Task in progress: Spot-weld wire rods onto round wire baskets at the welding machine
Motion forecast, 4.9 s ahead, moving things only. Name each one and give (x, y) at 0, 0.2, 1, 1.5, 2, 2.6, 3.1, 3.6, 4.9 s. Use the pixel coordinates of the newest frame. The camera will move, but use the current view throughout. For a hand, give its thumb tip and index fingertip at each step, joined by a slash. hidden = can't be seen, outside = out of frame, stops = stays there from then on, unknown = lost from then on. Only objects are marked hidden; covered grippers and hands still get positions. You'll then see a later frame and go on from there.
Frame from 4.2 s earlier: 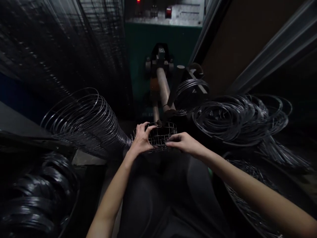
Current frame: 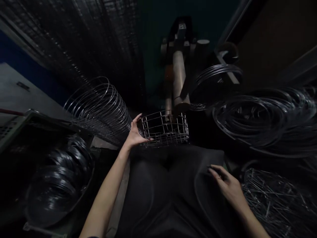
round wire basket: (163, 129) (162, 133) (175, 134) (175, 132) (171, 130) (170, 127) (170, 125) (167, 123) (174, 133)
short wire rod: (207, 172) (179, 152) (171, 135) (172, 130) (171, 125) (174, 123) (173, 121) hidden hidden
left hand: (152, 140)/(140, 115) (151, 145)/(144, 122) (165, 147)/(166, 128) (165, 143)/(166, 124) (165, 138)/(165, 119) (163, 133)/(164, 114) (164, 127)/(163, 108) (156, 132)/(140, 110) (170, 145)/(168, 125)
right hand: (208, 169)/(207, 166) (185, 159)/(184, 157) (180, 145)/(170, 140) (180, 141)/(171, 136) (179, 134)/(171, 130) (178, 128)/(178, 128) (178, 120)/(179, 120) (202, 168)/(201, 171) (181, 144)/(170, 137)

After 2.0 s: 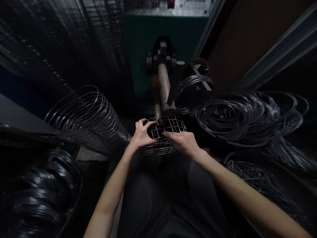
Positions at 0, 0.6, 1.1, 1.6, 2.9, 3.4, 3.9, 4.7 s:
round wire basket: (162, 134) (161, 132) (161, 130) (158, 128) (166, 137) (164, 139) (160, 135) (162, 131)
short wire rod: hidden hidden hidden hidden (163, 136) (162, 135) (164, 129) hidden
left hand: (157, 143)/(156, 124) (155, 137)/(155, 120) (156, 132)/(153, 115) (148, 138)/(132, 117) (162, 149)/(159, 130) (161, 150)/(158, 128) (161, 141)/(157, 121) unknown
right hand: (170, 137)/(163, 134) (169, 132)/(169, 131) (168, 124)/(169, 124) (193, 167)/(192, 171) (173, 146)/(162, 141) (170, 145)/(162, 140) (169, 134)/(163, 132) (232, 156)/(231, 159)

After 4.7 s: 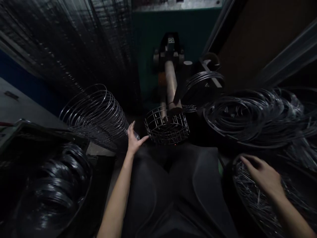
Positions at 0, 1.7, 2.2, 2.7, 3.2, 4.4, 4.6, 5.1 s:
round wire basket: (166, 126) (166, 126) (172, 136) (169, 136) (167, 136) (163, 133) (165, 130) (163, 128)
short wire rod: hidden hidden (184, 146) (169, 137) (168, 135) (168, 129) (169, 123) hidden
right hand: (241, 155)/(240, 159) (250, 159)/(254, 163) (192, 151)/(187, 148) (174, 148)/(169, 143) (174, 145)/(167, 141) (174, 130)/(173, 130) (173, 124)/(173, 125) (203, 152)/(198, 154)

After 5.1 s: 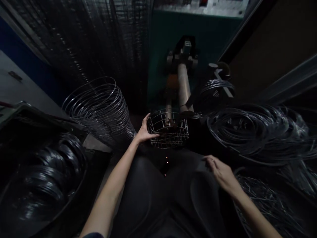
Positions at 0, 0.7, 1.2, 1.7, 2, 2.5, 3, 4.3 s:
round wire basket: (168, 130) (163, 133) (168, 139) (168, 137) (167, 136) (168, 139) (167, 135) (165, 126)
short wire rod: (204, 158) (166, 141) (165, 139) (170, 139) (172, 136) (173, 135) (173, 128) hidden
left hand: (159, 136)/(149, 114) (157, 145)/(156, 130) (161, 151)/(162, 135) (169, 150)/(169, 131) (169, 148)/(169, 129) (170, 148)/(169, 128) (169, 138)/(168, 120) (158, 109)/(159, 108)
right hand: (206, 159)/(201, 161) (167, 144)/(165, 145) (167, 150)/(165, 144) (179, 149)/(170, 145) (180, 146)/(171, 142) (179, 146)/(172, 141) (179, 135)/(174, 131) unknown

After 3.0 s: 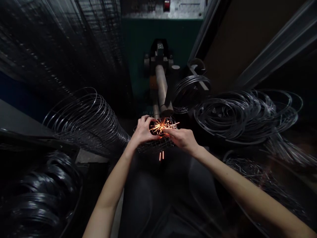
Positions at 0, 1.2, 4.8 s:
round wire basket: (158, 135) (154, 126) hidden
left hand: (159, 138)/(156, 121) (144, 112)/(145, 110) (99, 235)/(100, 228)

